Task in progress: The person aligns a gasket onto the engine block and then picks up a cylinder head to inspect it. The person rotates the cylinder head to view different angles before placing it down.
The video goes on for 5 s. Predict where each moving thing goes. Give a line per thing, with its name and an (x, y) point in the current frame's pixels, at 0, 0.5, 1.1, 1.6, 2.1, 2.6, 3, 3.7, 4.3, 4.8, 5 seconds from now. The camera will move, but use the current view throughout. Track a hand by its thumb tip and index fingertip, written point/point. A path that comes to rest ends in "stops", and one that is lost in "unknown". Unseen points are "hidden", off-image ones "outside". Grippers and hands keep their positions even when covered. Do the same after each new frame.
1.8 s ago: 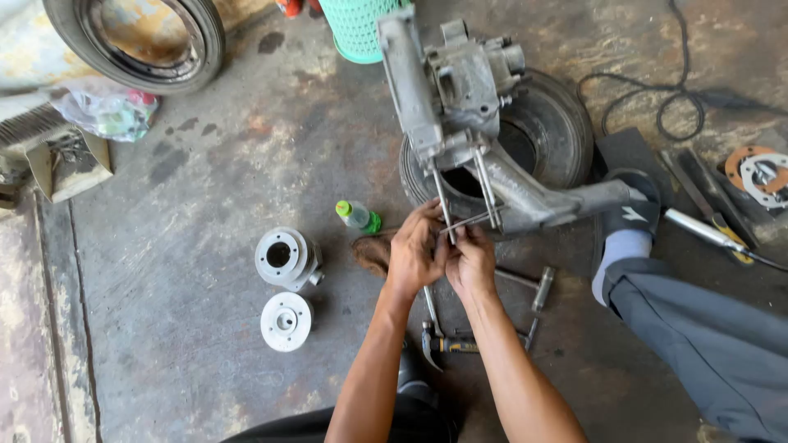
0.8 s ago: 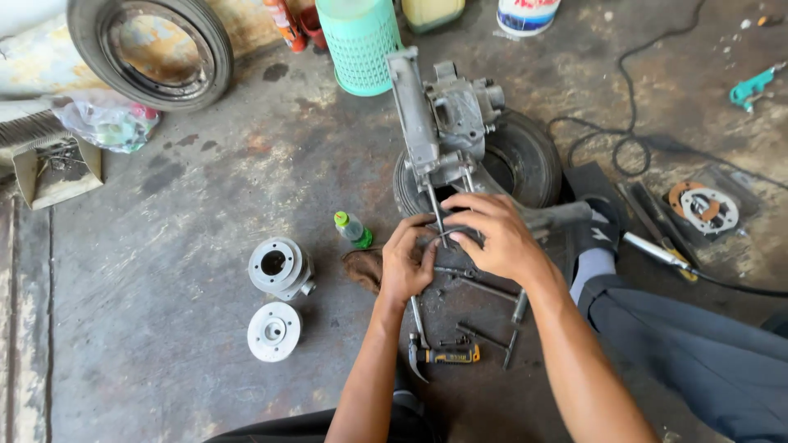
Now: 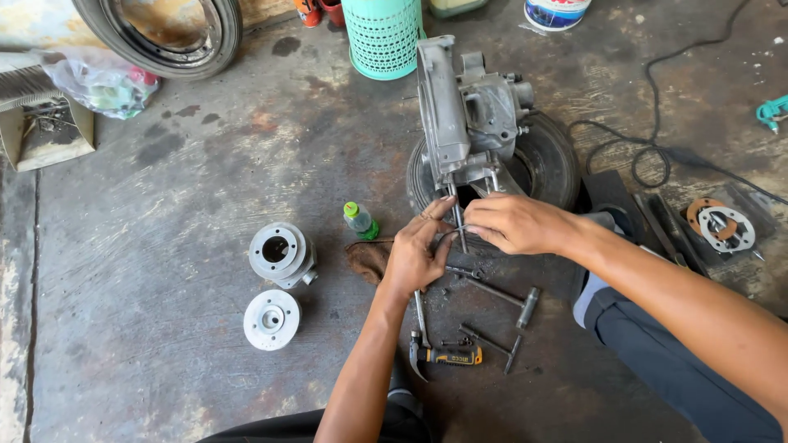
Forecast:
thin silver ring gasket: (461, 229) (478, 224) (476, 224) (482, 222) (479, 222) stops
left hand: (454, 232)/(453, 232) (453, 238)/(452, 230) (449, 235)/(444, 237) (456, 231)/(452, 223) (455, 224)/(451, 227) (458, 220)/(451, 223) (460, 220)/(452, 222) (445, 233)/(441, 215) (454, 230)/(450, 232) (440, 230)/(439, 214) (451, 225)/(452, 220)
right hand: (475, 228)/(465, 223) (509, 226)/(503, 223) (506, 219)/(509, 225) (514, 218)/(508, 214) (513, 216)/(513, 216) (509, 207)/(512, 207) (475, 228)/(479, 212) (527, 202)/(516, 191) (500, 224)/(499, 222) (520, 214)/(512, 200) (499, 218)/(497, 212)

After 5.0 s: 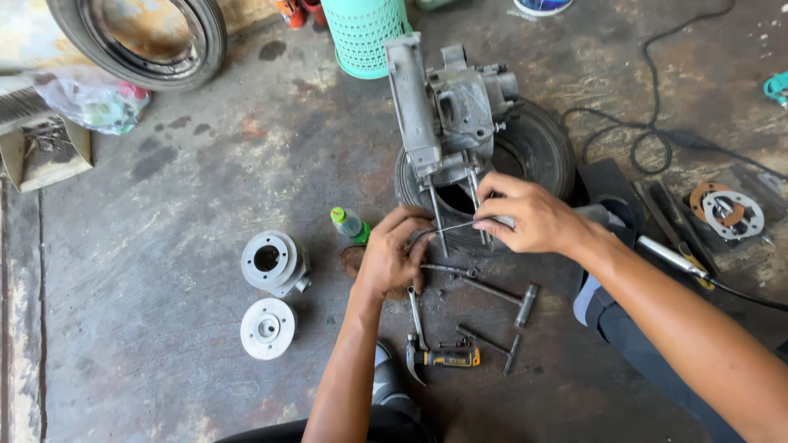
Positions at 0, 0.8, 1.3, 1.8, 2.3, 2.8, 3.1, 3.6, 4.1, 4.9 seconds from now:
thin silver ring gasket: (457, 226) (457, 222) (464, 221) (443, 219) (447, 210) (453, 215) (453, 211) (456, 209) (451, 187) (452, 169)
left hand: (434, 232)/(434, 227) (432, 233)/(423, 225) (435, 227)/(433, 222) (436, 221)/(436, 222) (435, 212)/(432, 212) (423, 221)/(431, 219) (419, 218)/(421, 215) (429, 212)/(429, 215) (422, 191)/(412, 201) (429, 175)/(409, 184)
right hand: (482, 223)/(480, 217) (511, 211)/(506, 199) (494, 215)/(496, 213) (456, 217)/(455, 215) (460, 208)/(458, 205) (488, 216)/(483, 211) (483, 210)/(475, 203) (490, 201)/(478, 198) (486, 187)/(479, 183) (480, 164)/(487, 160)

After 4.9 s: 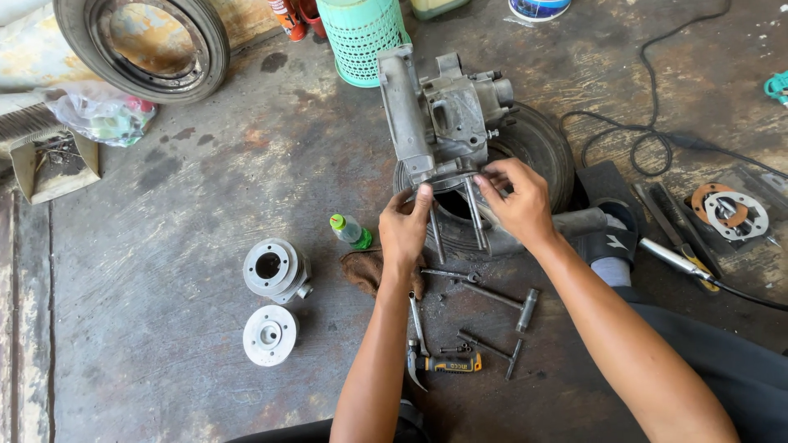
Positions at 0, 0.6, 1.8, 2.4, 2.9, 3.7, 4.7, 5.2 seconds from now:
left hand: (429, 186)/(410, 195) (429, 195)/(408, 183) (414, 196)/(417, 186) (423, 191)/(414, 189) (422, 189)/(412, 186) (420, 190)/(415, 194) (423, 187)/(401, 177) (422, 193)/(417, 203)

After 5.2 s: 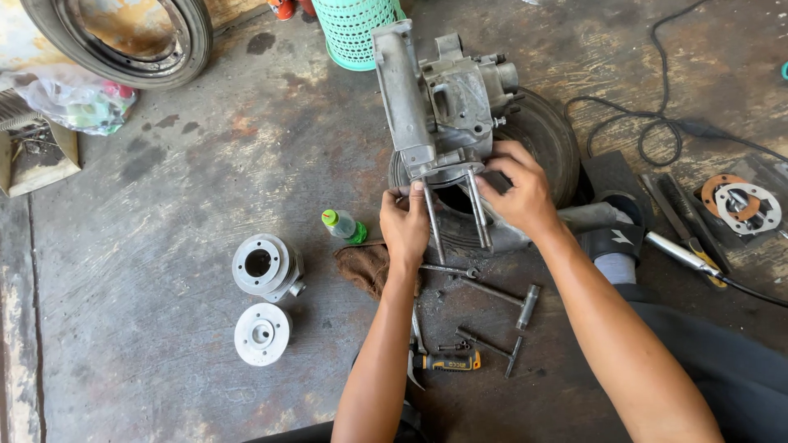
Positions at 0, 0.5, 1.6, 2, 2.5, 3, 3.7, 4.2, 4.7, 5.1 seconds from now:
thin silver ring gasket: (448, 171) (447, 168) (458, 167) (457, 176) (449, 167) (459, 148) (464, 155) (453, 155) (446, 160) (437, 161)
grey metal engine block with studs: (451, 119) (451, 119) (458, 114) (455, 126) (451, 122) (469, 151) (470, 169) (462, 173) (458, 175) (449, 177)
left hand: (416, 185)/(412, 194) (417, 183)/(422, 193) (424, 175)/(422, 140) (424, 183)/(421, 157) (418, 175)/(415, 154) (427, 139)/(427, 125) (422, 151)/(421, 140) (420, 165)/(398, 128) (424, 151)/(427, 124) (416, 147)/(416, 127)
right hand: (472, 177)/(486, 172) (473, 174)/(483, 173) (475, 175)/(499, 157) (477, 180)/(496, 162) (473, 172)/(487, 148) (480, 163)/(505, 153) (480, 169)/(511, 157) (473, 166)/(503, 159) (467, 172)/(501, 164) (462, 177)/(495, 165)

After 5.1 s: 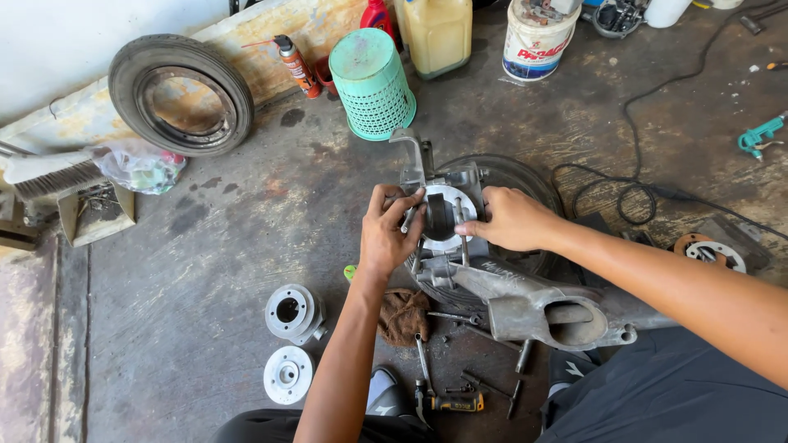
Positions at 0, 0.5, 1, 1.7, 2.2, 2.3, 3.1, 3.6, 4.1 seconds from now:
thin silver ring gasket: (442, 218) (449, 221) (453, 216) stops
left hand: (425, 207)/(425, 191) (433, 208)/(432, 196) (411, 224)/(421, 190) (424, 223)/(417, 218) (420, 223)/(415, 219) (420, 223)/(414, 220) (425, 234)/(418, 220) (434, 244)/(421, 217) (444, 246)/(436, 239)
right hand: (464, 231)/(491, 221) (478, 205)/(491, 223) (485, 202)/(497, 216) (492, 203)/(490, 215) (496, 206)/(494, 221) (492, 220)/(492, 222) stops

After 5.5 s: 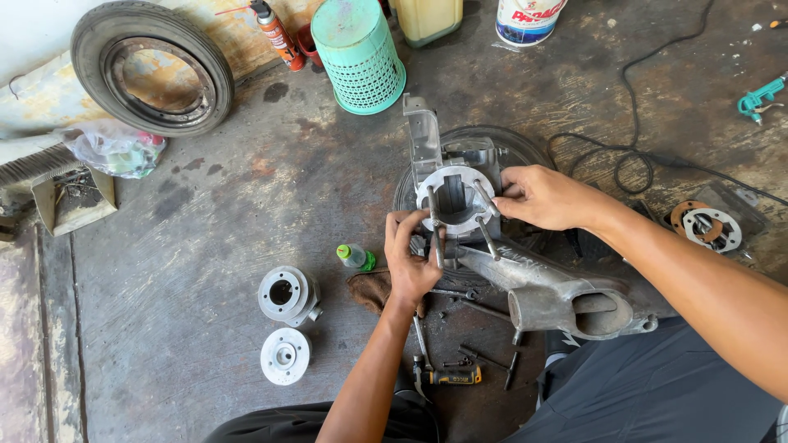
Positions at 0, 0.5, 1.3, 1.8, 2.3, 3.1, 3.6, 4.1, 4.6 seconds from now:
thin silver ring gasket: (456, 199) (456, 199) (466, 173) (469, 156) (470, 155) (470, 165) (467, 160) (467, 159) (461, 167)
grey metal engine block with studs: (462, 215) (463, 215) (469, 192) (468, 178) (470, 177) (472, 183) (470, 178) (470, 177) (466, 186)
left hand: (443, 226)/(431, 209) (442, 224)/(424, 193) (452, 209)/(439, 167) (451, 194)/(432, 150) (452, 195)/(426, 150) (449, 203)/(424, 156) (447, 199)/(423, 153) (447, 198)/(423, 152) (424, 171)/(412, 133)
right hand: (497, 206)/(497, 203) (494, 204)/(500, 203) (510, 150)/(512, 170) (511, 148)/(508, 155) (512, 148)/(510, 153) (508, 145)/(510, 161) (507, 153)/(514, 157) (506, 152)/(514, 155) (499, 154)/(507, 164)

